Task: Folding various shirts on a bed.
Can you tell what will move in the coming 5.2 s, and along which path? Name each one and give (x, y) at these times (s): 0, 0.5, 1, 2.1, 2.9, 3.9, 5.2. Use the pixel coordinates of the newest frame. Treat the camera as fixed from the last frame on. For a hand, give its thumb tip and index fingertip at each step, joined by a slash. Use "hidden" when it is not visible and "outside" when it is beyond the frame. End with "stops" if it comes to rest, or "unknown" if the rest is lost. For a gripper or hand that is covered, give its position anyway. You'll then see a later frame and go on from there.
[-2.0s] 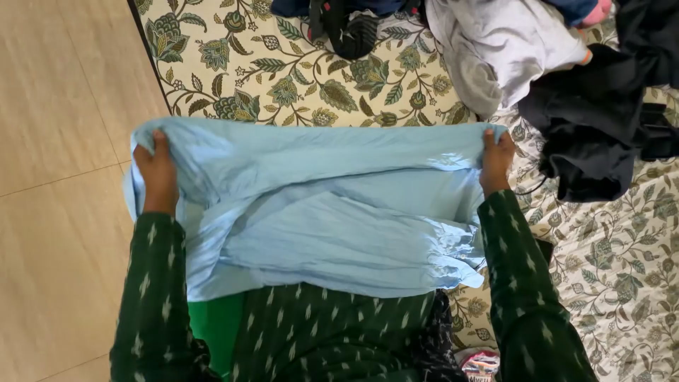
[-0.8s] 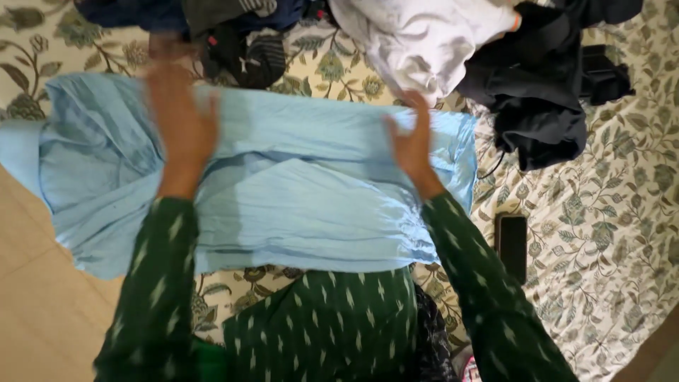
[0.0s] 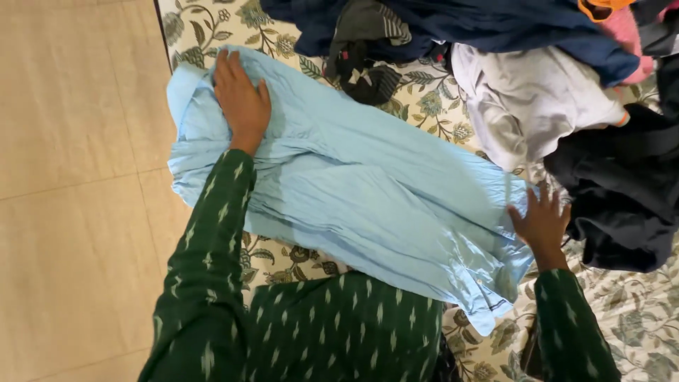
light blue shirt: (345, 186) (352, 184) (346, 181) (390, 182) (390, 182) (361, 191) (392, 184)
left hand: (266, 75)/(239, 49) (251, 45)/(227, 43) (214, 21)/(208, 26) (327, 113)/(318, 78) (224, 174)/(212, 164) (107, 121)/(117, 98) (332, 204)/(336, 162)
right hand: (513, 204)/(534, 185) (426, 173)/(433, 150) (423, 168)/(429, 147) (518, 208)/(548, 199) (445, 222)/(454, 201) (423, 229)/(428, 216) (465, 314)/(452, 274)

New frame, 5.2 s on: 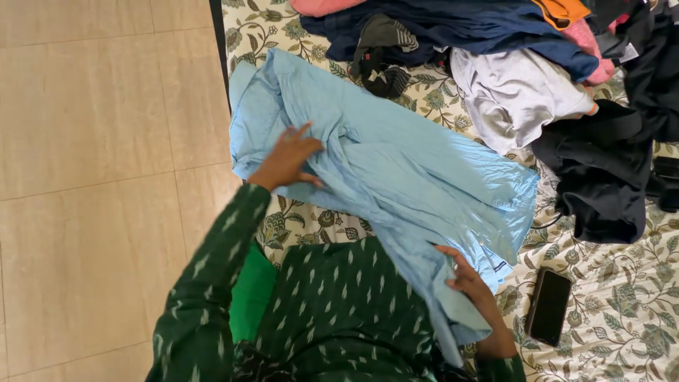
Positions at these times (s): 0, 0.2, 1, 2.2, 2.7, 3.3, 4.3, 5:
light blue shirt: (377, 170) (379, 170) (347, 163) (356, 178) (359, 165) (344, 159) (328, 156) (328, 166)
left hand: (320, 188)/(323, 150) (295, 160)/(308, 144) (302, 40)/(293, 33) (323, 152)/(324, 102) (323, 153)/(309, 121) (317, 151)/(314, 132) (253, 71)/(253, 72) (293, 98)/(292, 88)
right hand: (447, 284)/(436, 250) (425, 294)/(412, 266) (508, 212)/(502, 203) (512, 229)/(512, 213) (446, 168)/(451, 158) (287, 71)/(294, 72) (310, 97)/(319, 93) (466, 164)/(472, 164)

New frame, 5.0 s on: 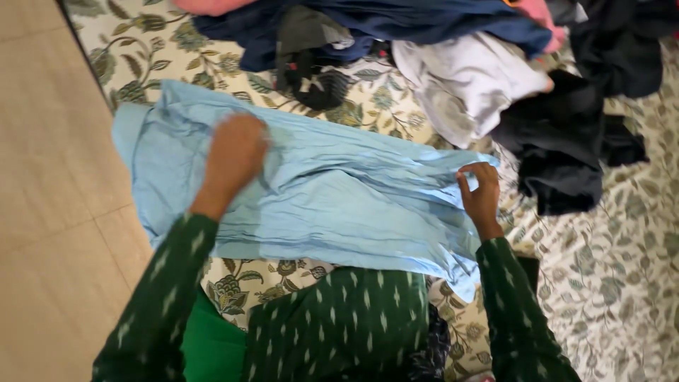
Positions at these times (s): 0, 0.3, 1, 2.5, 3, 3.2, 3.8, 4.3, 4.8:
light blue shirt: (310, 189) (339, 192) (352, 195) (324, 194) (328, 194) (332, 195) (323, 196) stops
left hand: (265, 143)/(262, 132) (302, 169)/(312, 152) (329, 143)/(336, 142) (356, 184)/(362, 152) (354, 184)/(360, 152) (354, 184)/(359, 152) (354, 185)/(358, 152) (355, 196)/(361, 153) (326, 167)/(327, 138)
right hand: (457, 174)/(462, 173) (454, 200)/(454, 185) (435, 179)/(436, 171) (477, 181)/(494, 171) (502, 176)/(510, 182) (499, 184)/(510, 171) (497, 168)/(495, 170) (457, 168)/(453, 152) (418, 179)/(420, 154)

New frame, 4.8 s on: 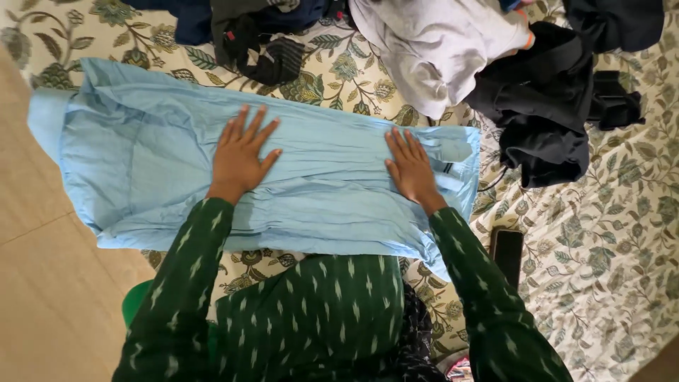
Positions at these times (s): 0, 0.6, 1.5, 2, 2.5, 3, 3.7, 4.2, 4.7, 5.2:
light blue shirt: (271, 175) (271, 175) (271, 175) (290, 158) (287, 157) (287, 156) (297, 156) (289, 164) stops
left hand: (282, 153)/(282, 121) (284, 173)/(305, 150) (170, 94)/(148, 74) (204, 84)/(202, 72) (178, 72)/(162, 69) (169, 58)/(153, 60) (188, 89)/(186, 88) (216, 114)/(214, 109) (257, 150)/(228, 108) (167, 196)/(168, 184)
right hand: (387, 162)/(388, 135) (310, 174)/(297, 144) (370, 149)/(374, 121) (248, 169)/(223, 149) (261, 169)/(231, 160) (270, 160)/(253, 161) (197, 148)/(185, 98) (220, 140)/(206, 129) (372, 168)/(390, 131) (453, 193)/(447, 181)

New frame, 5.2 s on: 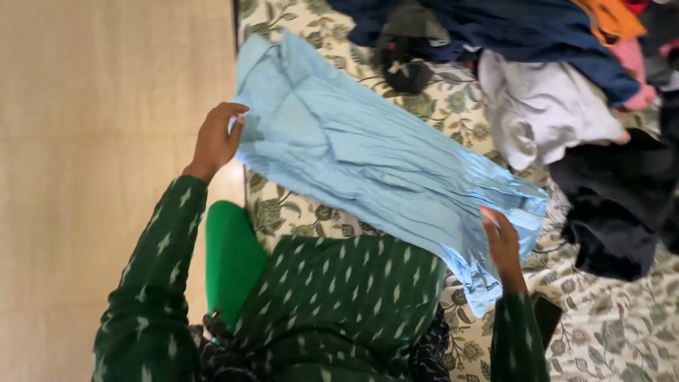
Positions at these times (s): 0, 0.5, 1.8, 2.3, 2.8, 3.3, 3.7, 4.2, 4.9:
light blue shirt: (380, 164) (376, 168) (353, 159) (353, 159) (336, 155) (338, 152) (336, 154) (369, 157) (369, 157)
left hand: (240, 120)/(244, 111) (285, 158)/(277, 154) (382, 186)/(395, 158) (375, 185)/(388, 156) (406, 189)/(434, 189) (417, 188)/(436, 181) (415, 193)/(435, 182) (393, 190)/(399, 186) (365, 168)/(357, 136)
right hand: (485, 220)/(482, 209) (468, 239)/(469, 230) (408, 183)/(422, 158) (491, 228)/(531, 220) (495, 215)/(508, 215) (506, 214)/(507, 218) (495, 207)/(506, 202) (476, 211)/(495, 211) (482, 206)/(462, 183)

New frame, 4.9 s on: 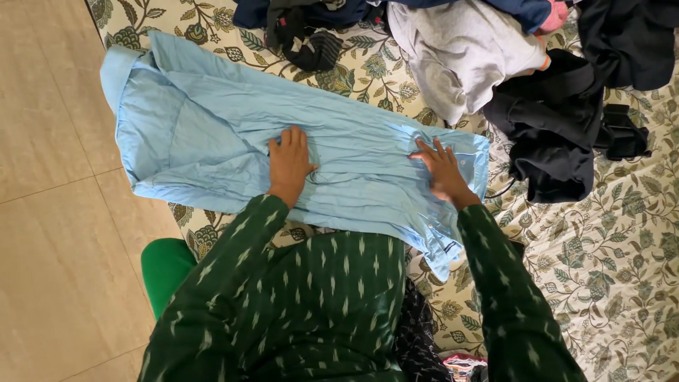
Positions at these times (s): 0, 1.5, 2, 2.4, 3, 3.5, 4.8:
light blue shirt: (299, 154) (299, 154) (299, 154) (284, 191) (303, 188) (307, 184) (307, 184)
left hand: (314, 166)/(297, 136) (306, 212)/(314, 184) (308, 214)/(323, 190) (305, 243)/(316, 216) (295, 251)/(326, 237) (276, 186)/(253, 177) (296, 182)/(294, 153)
right hand: (437, 178)/(413, 159) (423, 229)/(427, 209) (425, 280)/(445, 265) (462, 278)/(473, 263) (452, 255)/(468, 239) (455, 251)/(454, 231) (322, 234)/(324, 198)

